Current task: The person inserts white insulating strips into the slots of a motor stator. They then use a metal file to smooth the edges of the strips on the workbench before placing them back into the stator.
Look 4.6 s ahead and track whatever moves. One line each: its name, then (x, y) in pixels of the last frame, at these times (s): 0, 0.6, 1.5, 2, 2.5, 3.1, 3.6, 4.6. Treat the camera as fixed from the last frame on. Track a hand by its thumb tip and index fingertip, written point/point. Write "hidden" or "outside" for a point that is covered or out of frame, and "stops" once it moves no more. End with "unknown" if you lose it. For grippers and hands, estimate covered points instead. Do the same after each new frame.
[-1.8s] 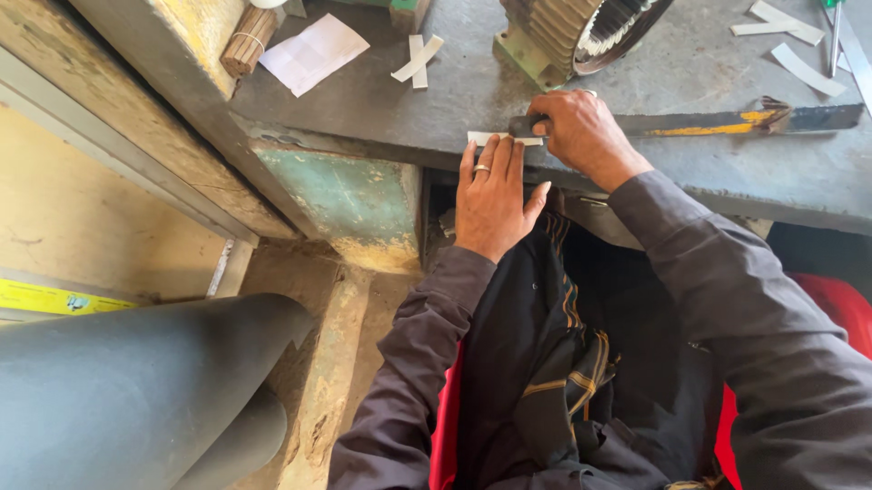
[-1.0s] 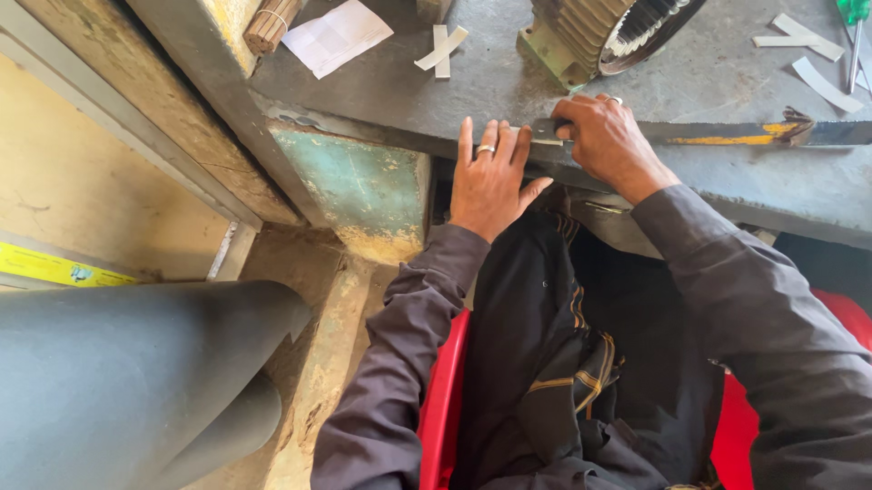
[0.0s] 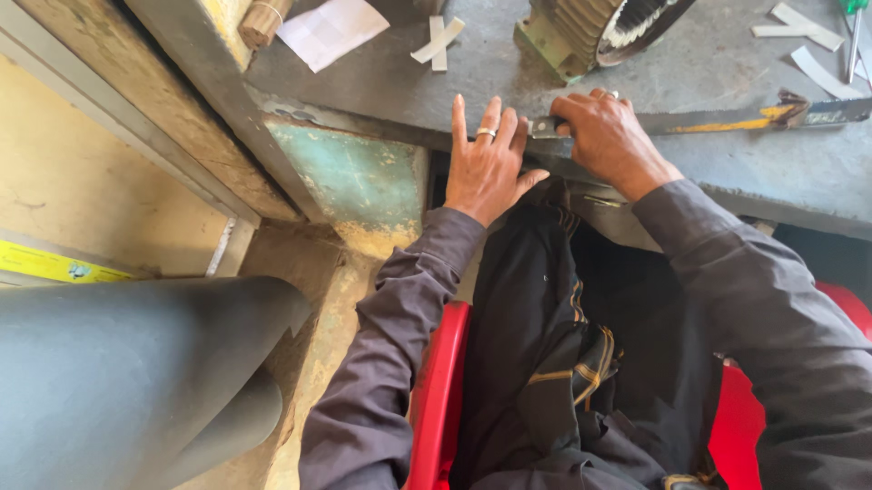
hacksaw blade with taped handle: (703, 121) (713, 121) (706, 126) (708, 126) (725, 128) (723, 140) (719, 137) (709, 125)
white insulating strip: (526, 132) (526, 119) (523, 114) (523, 117) (528, 116) (528, 121) (522, 119) (518, 114)
left hand: (549, 175)/(521, 116) (567, 184)/(543, 129) (579, 177)/(561, 128) (568, 175)/(558, 127) (568, 183)/(553, 130) (560, 182)/(549, 127) (563, 185)/(547, 130) (556, 177)/(558, 124)
right hand: (565, 129)/(557, 118) (561, 122)/(563, 103) (560, 120)/(561, 104) (558, 110)/(563, 91) (565, 118)/(568, 97) (566, 123)/(566, 109) (562, 125)/(566, 111) (556, 112)/(559, 103)

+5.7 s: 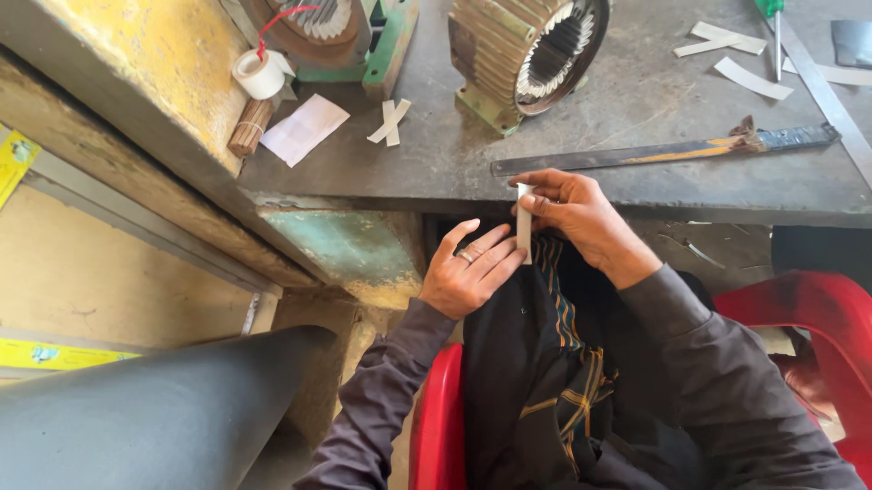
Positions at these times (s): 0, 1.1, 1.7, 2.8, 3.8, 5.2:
hacksaw blade with taped handle: (668, 152) (668, 152) (669, 150) (607, 135) (614, 128) (621, 132)
white insulating strip: (525, 222) (522, 213) (465, 184) hidden hidden (445, 166)
left hand: (507, 263)/(519, 251) (517, 218)/(511, 211) (469, 185)/(462, 180) (468, 151)/(461, 137) (467, 142)/(467, 131) (481, 202)/(470, 166)
right hand: (525, 197)/(512, 181) (528, 212)/(533, 206) (518, 166)/(515, 147) (478, 158)/(478, 156) (480, 161)/(485, 152) (477, 152)/(483, 134)

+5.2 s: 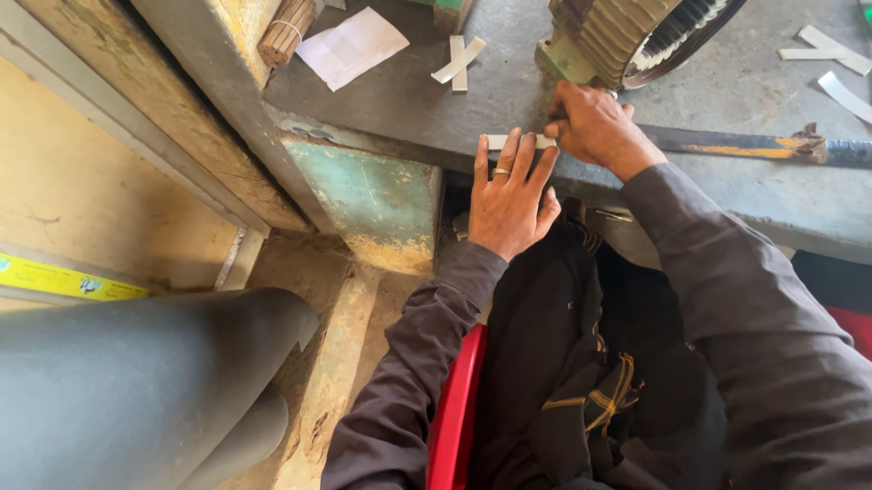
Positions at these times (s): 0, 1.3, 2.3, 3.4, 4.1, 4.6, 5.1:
left hand: (550, 193)/(551, 148) (548, 193)/(541, 139) (544, 193)/(538, 138) (545, 190)/(537, 138) stops
right hand: (548, 131)/(559, 111) (558, 138)/(564, 123) (556, 131)/(559, 125) (563, 146)/(560, 128) (564, 143)/(547, 134) (566, 153)/(543, 135) (562, 142)/(548, 135)

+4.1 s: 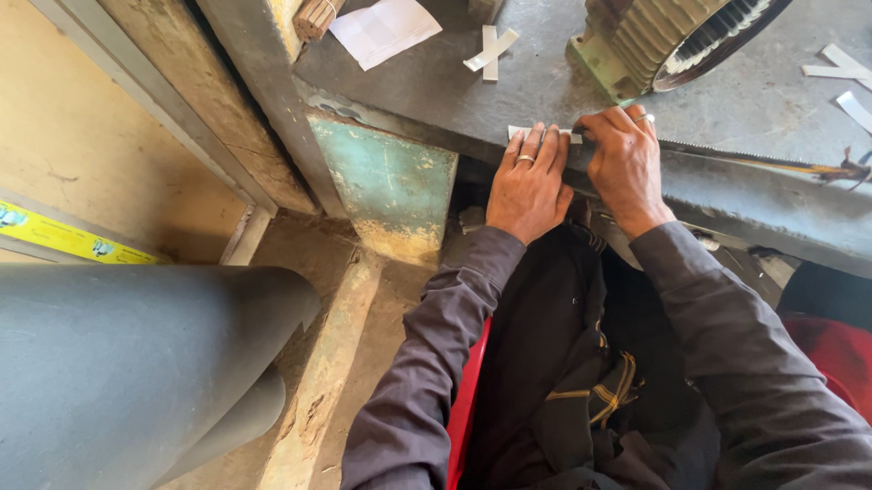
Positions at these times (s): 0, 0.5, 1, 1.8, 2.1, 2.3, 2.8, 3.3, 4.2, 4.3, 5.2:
hacksaw blade with taped handle: (747, 159) (745, 146) (748, 141) (746, 150) (737, 147) (731, 144) (723, 143) (733, 171) stops
white insulating strip: (545, 135) (543, 135) (546, 138) (542, 160) (397, 36) (367, 35) (387, 38) (411, 42) stops
white insulating strip: (492, 52) (492, 52) (492, 52) (492, 52) (492, 52) (492, 52) outside (547, 192) (697, 241) (698, 245) hidden
left hand: (567, 187)/(563, 131) (564, 186)/(561, 133) (567, 188)/(562, 133) (545, 172)/(550, 156) (431, 58)/(444, 23) (434, 68)/(442, 40) (445, 9)/(438, 0) (540, 162)/(521, 163) (720, 247)/(723, 229) (724, 252)/(725, 240) (568, 150)/(558, 135)
right hand: (596, 135)/(579, 124) (597, 145)/(576, 125) (593, 134)/(580, 126) (591, 120)/(581, 108) (590, 118)/(581, 107) (591, 114)/(584, 105) (590, 116)/(581, 105) (575, 174)/(572, 152) (700, 243)/(712, 236) (698, 246)/(712, 239) (603, 148)/(613, 123)

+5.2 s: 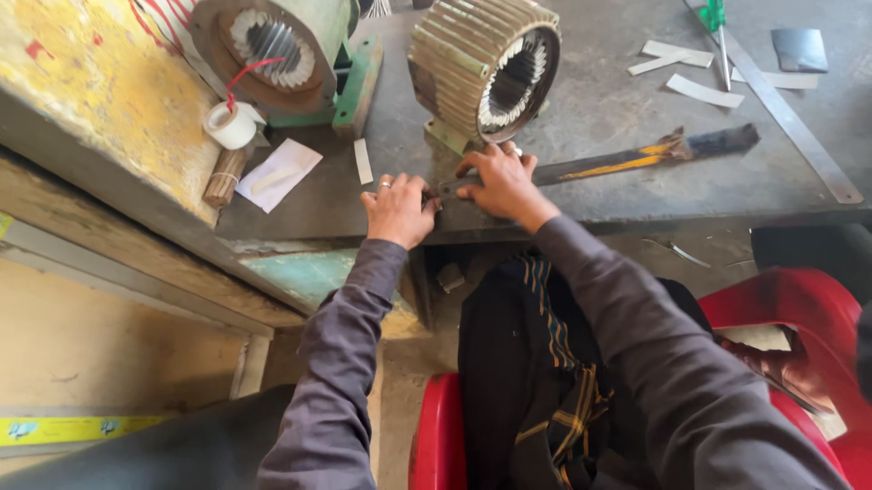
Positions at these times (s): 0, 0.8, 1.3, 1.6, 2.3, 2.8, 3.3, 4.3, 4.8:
hacksaw blade with taped handle: (606, 163) (607, 165) (578, 152) (576, 138) (573, 135) (575, 144) (575, 151) (578, 155) (570, 161)
white insulating strip: hidden (433, 198) (430, 200) (426, 198) (427, 199) (408, 204) stops
left hand: (438, 208)/(427, 198) (435, 190)/(408, 159) (429, 187)/(398, 154) (431, 186)/(392, 148) (428, 179)/(403, 150) (450, 230)/(435, 202) (451, 225)/(431, 197) (438, 228)/(419, 198) (435, 230)/(414, 197)
right hand: (462, 197)/(462, 175) (444, 190)/(436, 185) (448, 197)/(424, 187) (455, 204)/(430, 192) (446, 188)/(441, 181) (447, 191)/(443, 171) (439, 188)/(437, 169) stops

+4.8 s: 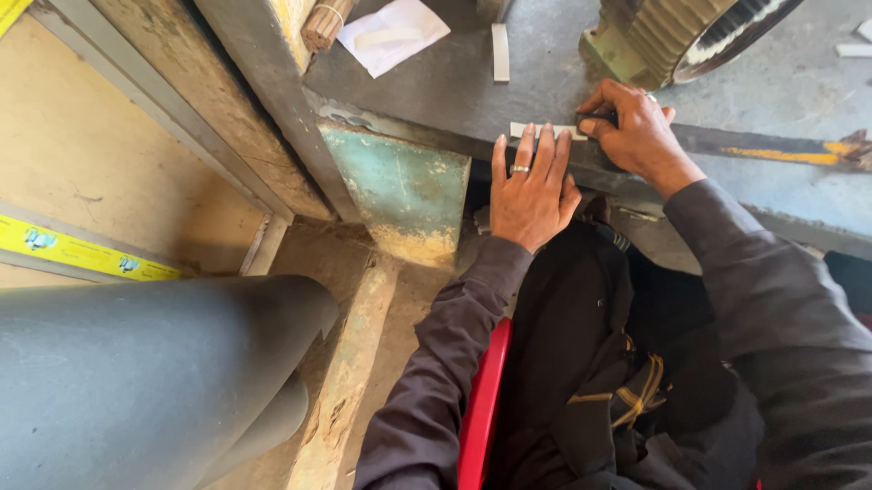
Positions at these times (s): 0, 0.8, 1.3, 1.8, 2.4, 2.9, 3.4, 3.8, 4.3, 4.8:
hacksaw blade with taped handle: (756, 147) (751, 154) (748, 147) (760, 156) (835, 172) (835, 172) (835, 172) (835, 172) (802, 168) (764, 157)
white insulating strip: (548, 131) (544, 131) (543, 133) (550, 146) (592, 195) (623, 203) (643, 226) (629, 225) (558, 168) (537, 145)
left hand: (569, 178)/(563, 130) (568, 179)/(562, 132) (570, 175)/(560, 131) (566, 183)/(561, 145) (582, 213)/(597, 212) (625, 213)/(624, 189) (643, 227)/(652, 218) (634, 226)/(636, 214) (563, 161)/(556, 152) (559, 137)/(542, 111)
right hand: (582, 127)/(586, 111) (581, 133)/(584, 117) (574, 116)/(579, 99) (574, 101)/(581, 88) (597, 190)/(593, 158) (631, 207)/(635, 191) (641, 228)/(652, 218) (623, 226)/(629, 217) (608, 142)/(612, 116) (582, 133)/(588, 122)

